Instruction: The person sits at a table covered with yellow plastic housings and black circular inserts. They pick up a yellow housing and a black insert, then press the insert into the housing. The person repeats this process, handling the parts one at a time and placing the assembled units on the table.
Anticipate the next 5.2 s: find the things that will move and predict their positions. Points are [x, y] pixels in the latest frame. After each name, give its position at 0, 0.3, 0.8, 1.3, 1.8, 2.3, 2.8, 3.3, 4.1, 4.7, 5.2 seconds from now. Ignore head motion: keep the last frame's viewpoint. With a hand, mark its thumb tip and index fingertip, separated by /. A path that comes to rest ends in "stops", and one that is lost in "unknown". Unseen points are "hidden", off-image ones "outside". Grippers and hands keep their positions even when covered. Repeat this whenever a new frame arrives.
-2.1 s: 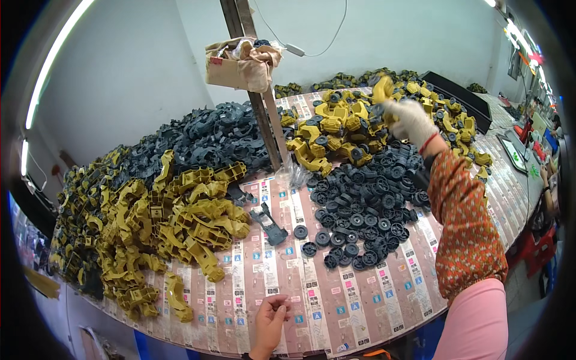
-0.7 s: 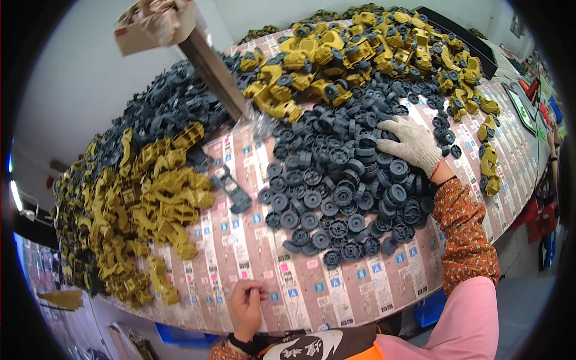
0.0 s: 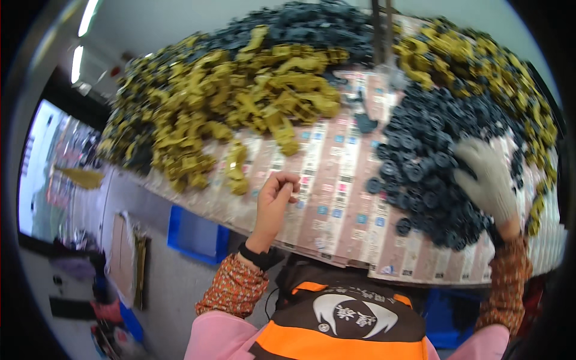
yellow plastic housing: [283, 132] [283, 132] [286, 152] [295, 204] [336, 233] [352, 240] [362, 253] [344, 242] [339, 234] [348, 237] [379, 192]
black circular insert: [373, 185] [373, 185] [373, 185] [371, 201] [368, 220] [376, 224] [367, 220] [359, 216] [346, 204] hidden hidden
black circular insert: hidden hidden hidden hidden hidden hidden [403, 225] [400, 226] [367, 256] hidden hidden
left hand: [291, 184]/[295, 179] [272, 134]/[256, 125] [285, 148]/[286, 142] [283, 188]/[300, 185] [333, 216]/[343, 207] [363, 243]/[353, 209] [371, 265]/[364, 228] [350, 227]/[351, 216] [346, 222]/[343, 212] [364, 246]/[339, 209] [366, 220]/[345, 171]
right hand: [463, 174]/[461, 151] [429, 216]/[426, 196] [390, 190]/[387, 182] [369, 205]/[366, 190] [373, 229]/[369, 205] [378, 233]/[379, 209] [379, 264]/[382, 239] [409, 229]/[406, 217] [368, 268]/[372, 247] [363, 281]/[366, 258] [389, 225]/[394, 217]

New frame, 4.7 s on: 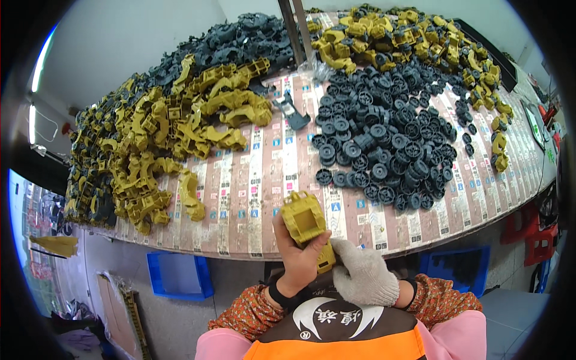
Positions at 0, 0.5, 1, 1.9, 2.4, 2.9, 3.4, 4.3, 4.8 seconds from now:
yellow plastic housing: [308, 229] [325, 178] [375, 61] [314, 236] [333, 232] [346, 235] [353, 235] [345, 234] [339, 232]
black circular insert: hidden hidden hidden hidden [451, 185] [378, 205] [374, 213] [362, 204] [352, 197]
left hand: [327, 233]/[291, 205] [319, 207]/[288, 168] [268, 210]/[268, 196] [317, 232]/[322, 213] [335, 221]/[337, 207] [356, 227]/[345, 206] [365, 239]/[344, 194] [357, 222]/[350, 206] [344, 213]/[342, 205]
right hand: [339, 267]/[334, 244] [343, 205]/[349, 198] [397, 63]/[389, 74] [450, 180]/[449, 169] [445, 182]/[449, 176] [380, 213]/[380, 197] [375, 230]/[378, 202] [416, 210]/[417, 192] [413, 212]/[413, 200]

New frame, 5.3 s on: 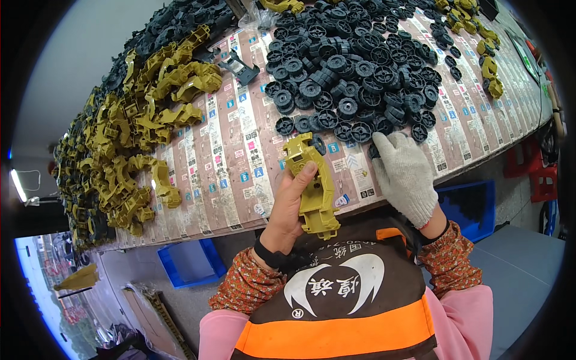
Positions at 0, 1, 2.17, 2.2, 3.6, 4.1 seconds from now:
yellow plastic housing: [313, 186] [304, 180] [432, 88] [445, 90] hidden hidden
black circular insert: [319, 145] [301, 139] [417, 51] [431, 50] hidden hidden
black circular insert: [375, 151] [341, 198] [459, 102] [466, 96] hidden hidden
left hand: [308, 161]/[315, 158] [300, 165]/[296, 152] [269, 171]/[259, 149] [261, 171]/[254, 153] [179, 187]/[178, 179] [173, 179]/[153, 172]
right hand: [384, 161]/[381, 141] [347, 208]/[342, 190] [439, 126]/[424, 123] [457, 116]/[441, 115] [438, 112]/[429, 100] [396, 149]/[383, 135]

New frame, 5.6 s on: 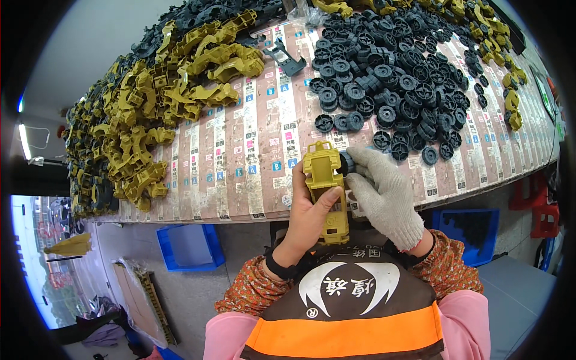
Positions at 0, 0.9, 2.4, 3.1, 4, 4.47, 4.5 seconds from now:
yellow plastic housing: [327, 192] [314, 192] [321, 188] [343, 220] [314, 197] [325, 204] [326, 204]
black circular insert: [346, 163] [323, 162] hidden hidden hidden [305, 172] [305, 172]
black circular insert: [382, 140] [382, 140] [382, 140] [382, 140] [378, 144] [348, 159] [348, 161]
left hand: [338, 187]/[318, 158] [320, 178]/[311, 161] [334, 200]/[296, 156] [355, 220]/[349, 174] [306, 175]/[308, 160] [329, 187]/[315, 159] [332, 188]/[314, 158]
right hand: [353, 177]/[352, 156] [367, 121]/[359, 108] [353, 231]/[344, 199] [366, 214]/[357, 173] [381, 143]/[388, 135] [350, 169]/[347, 150] [350, 170]/[347, 150]

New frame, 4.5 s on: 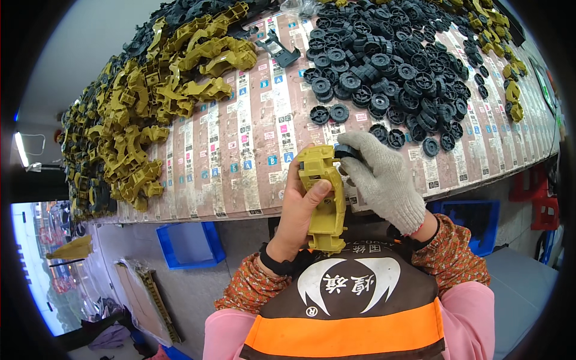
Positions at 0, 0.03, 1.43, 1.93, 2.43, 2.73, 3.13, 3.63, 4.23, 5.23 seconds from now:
yellow plastic housing: [324, 198] [324, 198] [332, 198] [300, 195] [285, 185] [289, 184] [291, 184] [290, 176] [300, 145] hidden
black circular insert: [301, 166] [302, 166] [317, 183] [274, 165] [267, 166] [263, 167] [256, 169] [256, 148] [271, 123] hidden
black circular insert: hidden hidden hidden hidden hidden hidden hidden [297, 213] [308, 178] hidden
black circular insert: [347, 152] [347, 153] hidden [302, 156] [273, 144] [278, 140] [286, 149] [279, 132] hidden hidden
black circular insert: [338, 113] [338, 113] [338, 113] [333, 113] [320, 183] [320, 194] [319, 196] [319, 198] hidden hidden
left hand: [327, 181]/[312, 152] [330, 182]/[311, 151] [345, 207]/[321, 160] [304, 174]/[283, 146] [269, 161]/[269, 149] [275, 159]/[265, 140] [296, 167]/[247, 138] [285, 161]/[256, 130] [282, 168]/[267, 132] [184, 154]/[183, 146]
right hand: [349, 162]/[346, 143] [349, 163]/[345, 142] [354, 187]/[350, 170] [349, 115]/[344, 107] [334, 191]/[320, 166] [331, 200]/[319, 181] [343, 218]/[328, 187] [333, 122]/[330, 110] [322, 179]/[315, 142] outside

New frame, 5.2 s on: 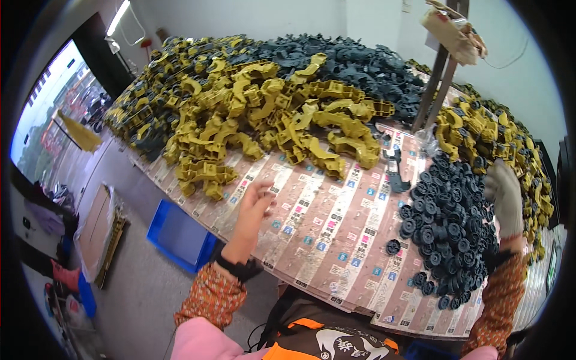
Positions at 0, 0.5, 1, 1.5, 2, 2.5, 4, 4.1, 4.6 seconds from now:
yellow plastic housing: [324, 157] [332, 160] [341, 230] [352, 226] [346, 275] [358, 300] [342, 285] [339, 284] [345, 277]
yellow plastic housing: [290, 144] [290, 144] [350, 184] [364, 193] stops
black circular insert: hidden hidden [404, 209] [405, 209] [386, 262] [384, 277] [355, 250] [351, 248] [350, 240]
black circular insert: [392, 247] [392, 247] [392, 247] [392, 247] [392, 247] [392, 247] [387, 241] [388, 243] [363, 292]
left hand: [272, 194]/[272, 185] [336, 156]/[326, 146] [332, 231]/[342, 223] [346, 237]/[348, 212] [343, 256]/[353, 241] [368, 298]/[361, 264] [346, 266]/[346, 254] [343, 265]/[341, 253] [348, 260]/[340, 245]
right hand: [499, 165]/[494, 161] [432, 266]/[432, 251] [407, 229]/[411, 219] [410, 233]/[412, 225] [382, 276]/[387, 248] [381, 290]/[384, 265] [395, 245]/[399, 238] [394, 248]/[399, 238] [364, 299]/[368, 282]

